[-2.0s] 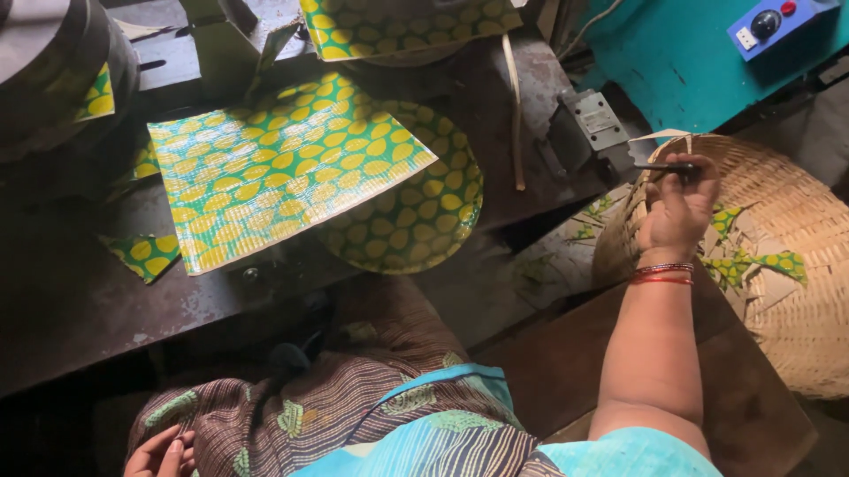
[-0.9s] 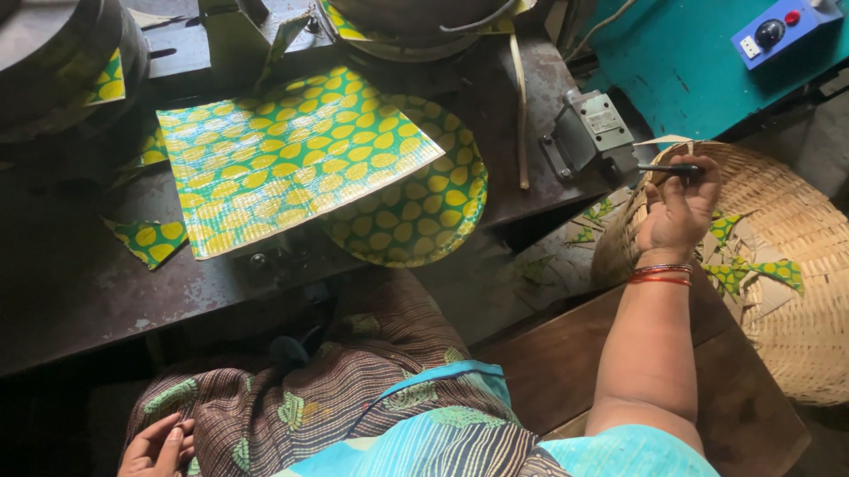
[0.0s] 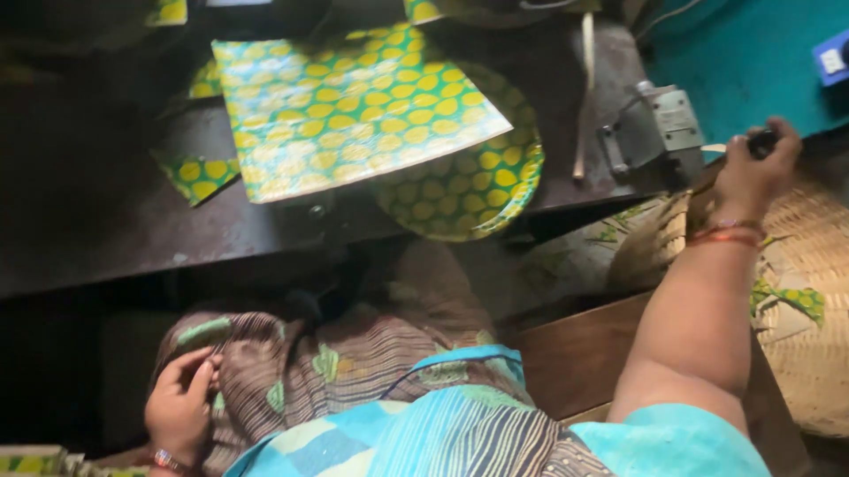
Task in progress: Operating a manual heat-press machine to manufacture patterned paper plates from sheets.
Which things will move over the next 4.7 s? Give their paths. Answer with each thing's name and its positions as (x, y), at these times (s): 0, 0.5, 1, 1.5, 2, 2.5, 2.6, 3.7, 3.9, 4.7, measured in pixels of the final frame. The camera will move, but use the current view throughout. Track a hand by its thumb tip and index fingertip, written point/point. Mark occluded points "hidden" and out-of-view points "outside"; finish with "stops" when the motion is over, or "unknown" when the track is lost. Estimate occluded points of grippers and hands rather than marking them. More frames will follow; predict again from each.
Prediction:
green and yellow leaf-patterned sheet: (348, 113) (360, 116) (190, 275) (18, 368) (72, 321) (83, 321) (81, 320) (85, 333) (92, 340) (117, 341)
black-handled valve lever: hidden hidden hidden (331, 190) (349, 164) (360, 159) (360, 160) (371, 221) stops
left hand: (207, 365)/(208, 351) (210, 364)/(211, 350) (65, 418)/(92, 375) outside (59, 411)/(53, 392) (59, 414)/(43, 399) (56, 416)/(39, 401) (62, 431)/(36, 418) (67, 434)/(47, 419) (95, 448)/(86, 435)
right hand: (733, 134)/(774, 115) (441, 159)/(421, 142) (257, 316)/(225, 291) (296, 151)/(307, 138) (320, 143)/(331, 133) (332, 148)/(348, 134) (332, 148)/(348, 134) (351, 190)/(356, 169) (299, 220)/(266, 181) (147, 259)/(83, 234)

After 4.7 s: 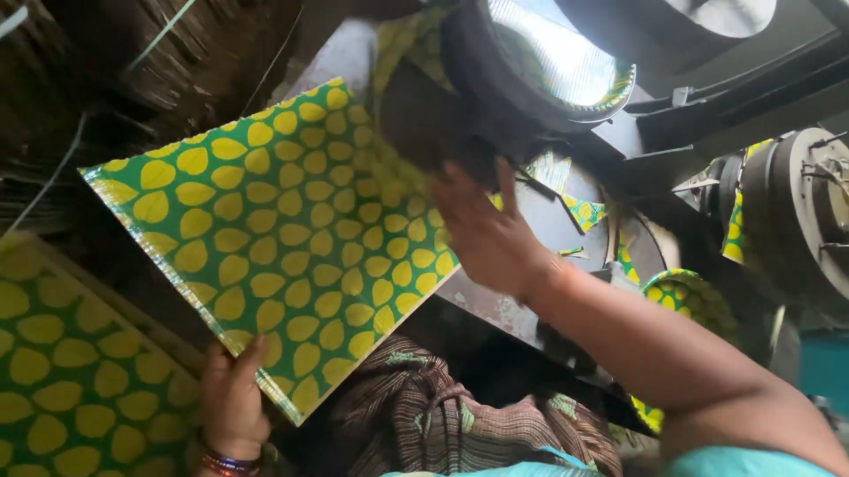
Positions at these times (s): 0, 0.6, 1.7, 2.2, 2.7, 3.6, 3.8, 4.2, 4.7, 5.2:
green and yellow leaf-patterned sheet: (285, 238) (277, 249) (284, 231) hidden hidden (381, 165) (478, 165) (553, 100) (549, 45) (546, 51)
round leaf-patterned paper plate: (557, 60) (557, 60) (557, 60) (578, 39) (668, 185) (705, 339) stops
leaf-patterned paper offcut: (411, 93) (408, 48) (545, 204) (609, 206) stops
right hand: (452, 242)/(436, 190) (400, 126)/(409, 96) (593, 231)/(591, 227) (559, 107)/(568, 74) (692, 283)/(676, 263) (698, 342)/(715, 318) (690, 268)/(718, 227) (635, 188)/(627, 175) (625, 114)/(641, 88) (627, 120)/(641, 94)

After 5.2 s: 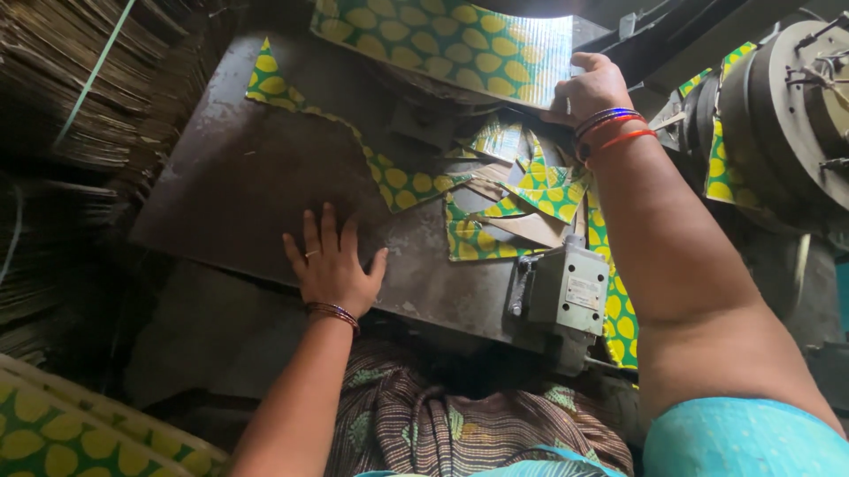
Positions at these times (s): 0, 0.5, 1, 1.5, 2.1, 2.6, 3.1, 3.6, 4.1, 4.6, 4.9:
green and yellow leaf-patterned sheet: (444, 42) (475, 49) stops
black-handled valve lever: (616, 368) (616, 368) (570, 380) (557, 377) (555, 367) (567, 364) (563, 353) (562, 343) (566, 336) (596, 359) (614, 373)
left hand: (382, 252)/(350, 217) (381, 250)/(350, 217) (399, 260)/(363, 222) (570, 428)/(570, 387) (574, 417)/(592, 377) (580, 410)/(593, 371) (573, 399)/(589, 366) (571, 390)/(589, 358) (587, 359)/(591, 346) (714, 395)/(732, 377) (753, 278)/(777, 263)
right hand: (557, 91)/(569, 57) (592, 244)/(580, 223) (541, 432)/(529, 387) (556, 387)/(584, 306) (576, 375)/(632, 326) (541, 395)/(541, 367) (531, 400)/(528, 377) (533, 399)/(529, 378) (783, 434)/(802, 429) outside outside

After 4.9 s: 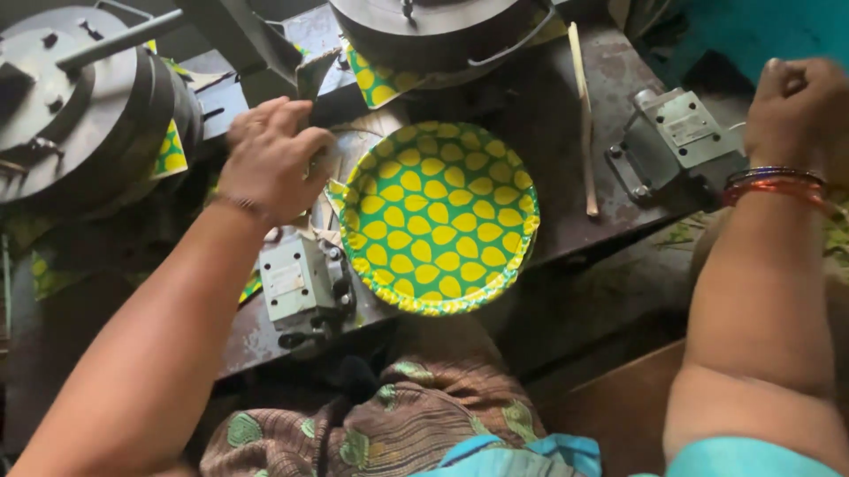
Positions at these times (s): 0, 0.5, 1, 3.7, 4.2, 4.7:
round leaf-patterned paper plate: hidden hidden hidden outside (466, 73) (406, 168)
black-handled valve lever: (789, 86) (765, 78) (745, 60) (829, 134) stops
curved leaf-patterned paper offcut: (374, 82) (359, 74) (241, 143) (234, 155) stops
left hand: (329, 171)/(331, 143) (390, 149)/(379, 93) (257, 230)/(226, 173) unknown
right hand: (776, 75)/(781, 80) (734, 56)/(741, 66) (729, 55)/(737, 58) (468, 21)/(486, 14) (422, 169)/(412, 153) (388, 287)/(378, 270)

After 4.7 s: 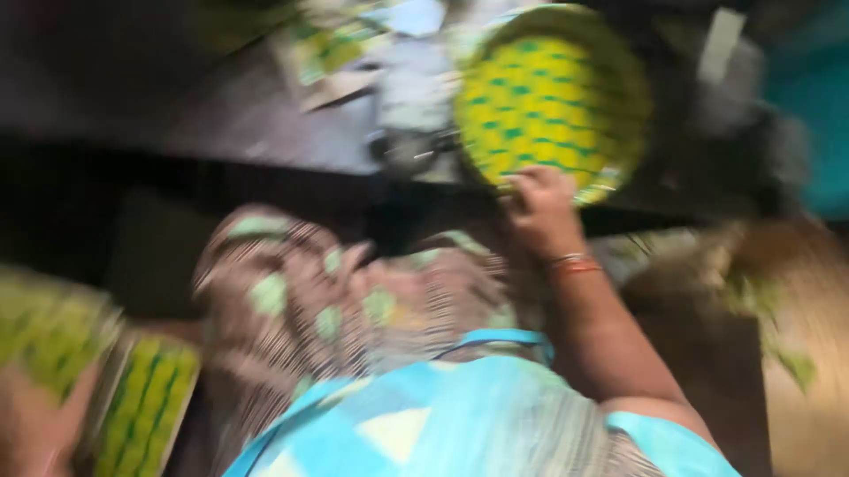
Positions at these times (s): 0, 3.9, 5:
green and yellow leaf-patterned sheet: hidden (705, 4) (714, 22)
round leaf-patterned paper plate: (552, 103) (597, 171) (597, 171)
black-handled valve lever: outside outside (848, 271)
right hand: (505, 201)/(507, 180) (705, 57)/(721, 14) outside

